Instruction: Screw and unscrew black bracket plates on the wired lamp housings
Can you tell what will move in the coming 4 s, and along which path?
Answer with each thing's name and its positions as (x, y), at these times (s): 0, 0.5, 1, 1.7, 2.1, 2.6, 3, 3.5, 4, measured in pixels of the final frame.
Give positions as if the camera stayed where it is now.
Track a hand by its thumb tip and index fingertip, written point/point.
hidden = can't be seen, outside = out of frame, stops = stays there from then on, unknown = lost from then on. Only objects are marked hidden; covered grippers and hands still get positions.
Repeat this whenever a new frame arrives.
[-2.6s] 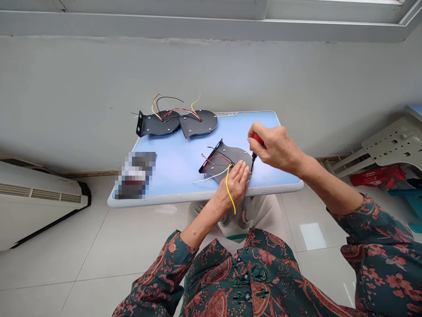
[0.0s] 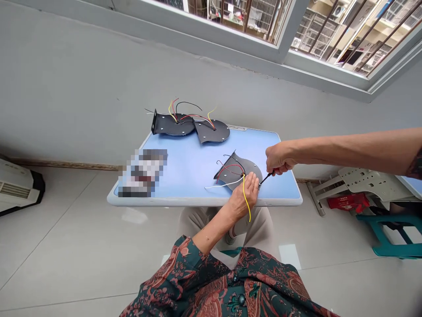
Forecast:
red-handled screwdriver: (270, 173) hidden hidden (262, 155) (262, 154) (276, 150) (281, 139) (300, 152) (345, 170)
black wired lamp housing with bracket: (237, 173) (238, 172) (237, 171) (241, 175) (246, 171) (259, 152) (264, 132) (278, 145) (319, 161)
left hand: (256, 191)/(259, 180) (256, 190)/(258, 180) (256, 189)/(258, 179) (228, 198)/(220, 185) (236, 179)/(230, 169) (248, 158)/(247, 141) (258, 139)/(256, 120) (255, 168)/(245, 157) (293, 183)/(294, 173)

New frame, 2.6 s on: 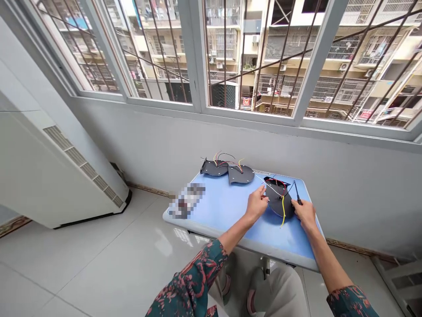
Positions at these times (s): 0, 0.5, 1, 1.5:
red-handled screwdriver: (298, 197) (300, 186) (322, 202) (386, 234)
black wired lamp housing with bracket: (279, 197) (282, 179) (295, 191) (345, 215)
left hand: (267, 201)/(267, 185) (275, 184)/(275, 168) (274, 213)/(266, 200) (323, 242)/(324, 228)
right hand: (291, 199)/(294, 208) (291, 189)/(298, 195) (306, 200)/(312, 203) (361, 229)/(367, 233)

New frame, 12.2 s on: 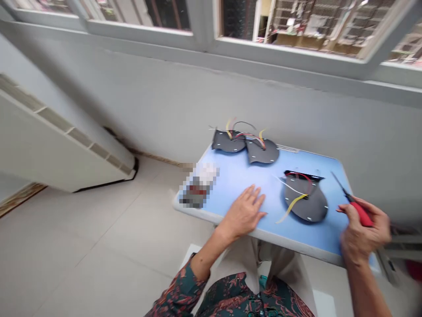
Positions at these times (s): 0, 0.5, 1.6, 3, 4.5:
red-handled screwdriver: (353, 203) (409, 219) (360, 179) (342, 171) (341, 167)
left hand: (265, 214)/(265, 197) (326, 230)/(339, 225) (302, 186)/(313, 184) (313, 182)/(320, 186) (315, 183)/(315, 187)
right hand: (343, 203)/(359, 202) outside (367, 171)/(379, 166) (340, 164)/(348, 155) (343, 163)/(344, 153)

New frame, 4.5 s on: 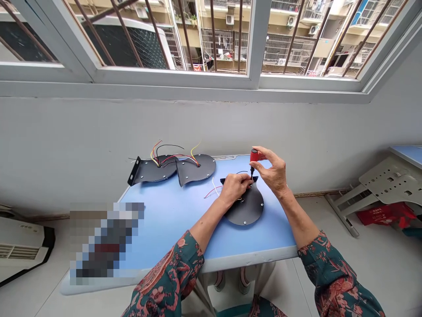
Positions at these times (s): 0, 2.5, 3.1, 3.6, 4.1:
black wired lamp housing with bracket: (243, 202) (255, 199) (248, 200) (252, 199) (247, 202)
left hand: (251, 181)/(251, 186) (261, 178)/(255, 183) (255, 179)/(253, 183) (256, 177)/(257, 177) (253, 178)/(257, 178)

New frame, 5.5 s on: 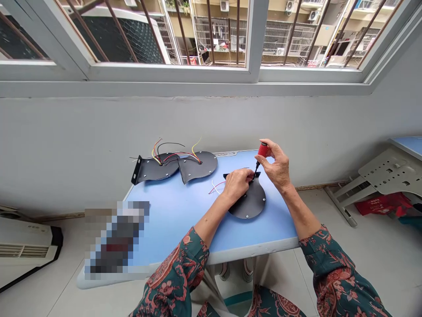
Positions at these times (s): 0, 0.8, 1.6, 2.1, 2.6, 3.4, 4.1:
red-handled screwdriver: (261, 155) (262, 155) (271, 154) (273, 154) (240, 164) (244, 157) (242, 162)
left hand: (248, 179)/(255, 178) (255, 180)/(252, 178) (251, 175)/(251, 176) (218, 167)/(223, 169) (212, 163)/(217, 164) (227, 179)/(232, 178) (228, 179)/(235, 176)
right hand: (257, 154)/(260, 142) (260, 154)/(262, 140) (272, 151)/(279, 139) (274, 150)/(280, 140) (240, 161)/(238, 150) (244, 153)/(243, 141) (243, 157)/(243, 148)

